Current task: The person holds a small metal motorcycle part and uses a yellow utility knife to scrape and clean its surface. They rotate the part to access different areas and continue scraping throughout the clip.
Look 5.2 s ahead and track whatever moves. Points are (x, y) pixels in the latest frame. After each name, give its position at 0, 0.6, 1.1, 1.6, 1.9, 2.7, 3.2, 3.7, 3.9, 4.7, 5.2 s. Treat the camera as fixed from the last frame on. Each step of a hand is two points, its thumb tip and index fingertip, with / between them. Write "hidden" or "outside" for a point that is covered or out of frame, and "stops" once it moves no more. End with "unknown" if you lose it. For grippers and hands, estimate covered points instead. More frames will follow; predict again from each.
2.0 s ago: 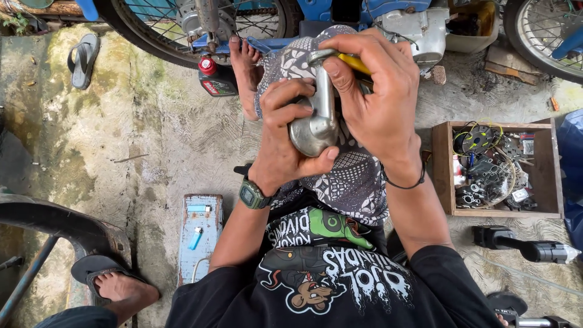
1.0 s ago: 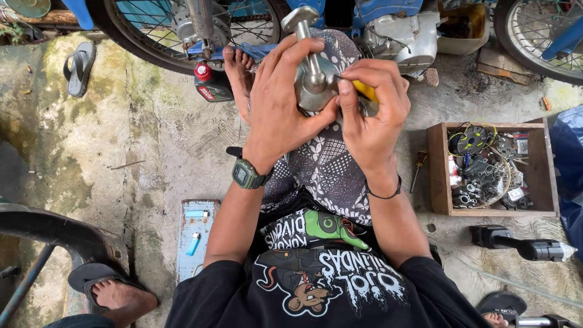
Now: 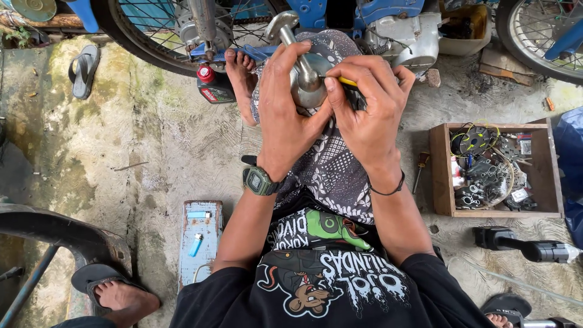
silver metal intake pipe: (305, 67) (307, 72) (306, 70) (305, 71) (305, 69) (304, 73) (304, 73) (304, 72) (303, 75) (303, 74) (306, 81)
yellow utility knife: (353, 83) (348, 84) (341, 88) (354, 77) (361, 70) (359, 72) (358, 65) (359, 65) (359, 71) (358, 70) (356, 82)
left hand: (334, 82)/(307, 48) (327, 91)/(318, 58) (333, 91)/(320, 57) (325, 100)/(318, 59) (330, 93)/(322, 53) (325, 86)/(327, 53) (323, 82)/(326, 50) (325, 81)/(326, 47) (326, 82)/(327, 51) (323, 82)/(327, 51) (320, 87)/(327, 58)
right hand: (329, 73)/(328, 76) (327, 77)/(328, 77) (323, 81)/(326, 80) (322, 70)/(320, 71) (338, 71)/(321, 72) (335, 65)/(321, 75) (334, 64)/(320, 70) (334, 65)/(321, 73) (329, 70)/(321, 75) (326, 70)/(318, 75) (327, 84)/(319, 88)

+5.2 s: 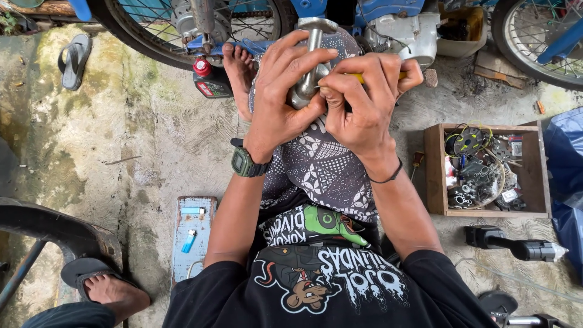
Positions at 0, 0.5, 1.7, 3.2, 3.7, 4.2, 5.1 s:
left hand: (323, 83)/(331, 54) (324, 80)/(333, 51) (323, 81)/(336, 49) (325, 79)/(332, 45) (323, 82)/(329, 45) (321, 80)/(326, 43) (322, 81)/(326, 42)
right hand: (331, 79)/(323, 84) (334, 75)/(325, 78) (335, 70)/(329, 81) (334, 72)/(326, 82) (330, 74)/(324, 80) (333, 70)/(323, 81) (334, 66)/(327, 80)

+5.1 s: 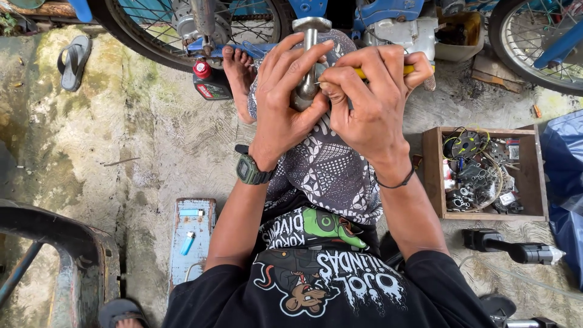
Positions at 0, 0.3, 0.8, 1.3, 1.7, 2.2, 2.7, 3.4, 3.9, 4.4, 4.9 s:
silver metal intake pipe: (308, 77) (307, 75) (307, 76) (307, 71) (308, 70) (307, 69) (304, 69) (299, 71) (302, 71) (294, 70) (289, 71)
yellow utility knife: (363, 73) (364, 75) (362, 74) (408, 64) (413, 59) (415, 53) (411, 58) (359, 65) (363, 66) (390, 66) (386, 61)
left hand: (323, 85)/(328, 46) (320, 83)/(327, 44) (323, 84)/(325, 43) (326, 85)/(285, 26) (327, 85)/(287, 24) (324, 84)/(287, 24) (324, 85)/(282, 24) (318, 90)/(290, 26) (322, 90)/(291, 26) (313, 86)/(284, 22) (310, 88)/(276, 25)
right hand: (336, 70)/(328, 83) (333, 72)/(326, 85) (336, 69)/(325, 83) (323, 60)/(321, 70) (319, 61)/(324, 67) (316, 62)/(324, 64) (315, 63)/(322, 65) (309, 76)/(311, 74) (311, 75)/(316, 78) (304, 71)/(309, 74) (300, 75)/(305, 79)

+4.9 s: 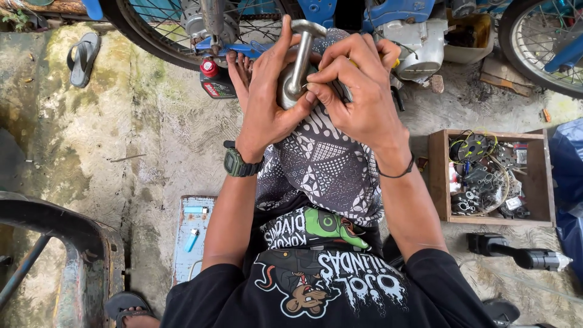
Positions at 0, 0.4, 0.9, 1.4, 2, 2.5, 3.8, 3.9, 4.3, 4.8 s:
silver metal intake pipe: (297, 73) (301, 80) (298, 97) (285, 111) (288, 121) (294, 119) stops
yellow utility knife: (394, 64) (402, 78) (355, 115) (346, 127) (351, 151) (342, 154) (356, 138) (356, 136) (355, 148) (355, 147)
left hand: (318, 90)/(285, 27) (329, 104)/(276, 26) (326, 116)/(261, 63) (320, 125)/(278, 101) (322, 131)/(262, 91) (325, 130)/(298, 101) (322, 133)/(302, 99) (321, 132)/(304, 97) stops
right hand: (308, 77)/(312, 81) (317, 87)/(323, 88) (349, 117)/(346, 87) (345, 133)/(344, 111) (344, 155)/(349, 135) (342, 163)/(343, 142) (352, 144)/(351, 124) (356, 142)/(352, 122) (350, 150)/(342, 128) (351, 148)/(345, 128)

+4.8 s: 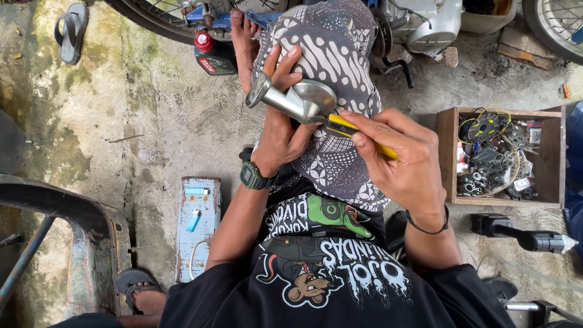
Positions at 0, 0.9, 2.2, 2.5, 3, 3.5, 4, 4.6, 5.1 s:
silver metal intake pipe: (295, 101) (318, 125) (323, 116) (324, 116) (323, 114) (318, 116) (320, 119) (319, 119) (314, 110)
yellow utility knife: (359, 134) (351, 101) (379, 121) (387, 139) (393, 138) (368, 145) (375, 155) (378, 167) (366, 164)
left hand: (318, 115)/(301, 78) (335, 118)/(297, 88) (341, 138)/(299, 114) (341, 133)/(304, 112) (342, 128)/(305, 104) (343, 124)/(306, 103) (338, 136)/(310, 100) (328, 142)/(309, 94) (321, 129)/(305, 90)
right hand: (355, 135)/(349, 112) (331, 110)/(346, 78) (371, 133)/(376, 112) (380, 153)/(408, 131) (398, 155)/(419, 134) (372, 172)/(377, 136) (366, 154)/(364, 117) (344, 137)/(356, 131) (330, 122)/(343, 118)

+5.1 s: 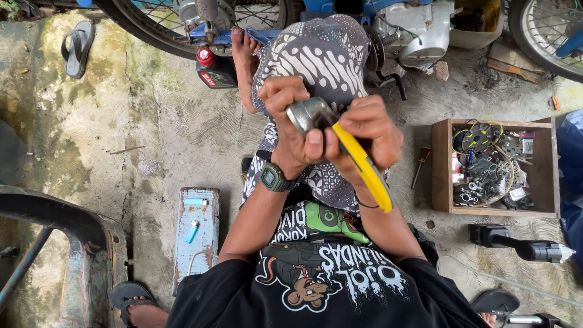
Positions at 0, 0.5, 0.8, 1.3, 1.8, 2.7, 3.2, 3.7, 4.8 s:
left hand: (319, 134)/(303, 98) (317, 132)/(298, 102) (319, 130)/(299, 104) (315, 135)/(300, 106) stops

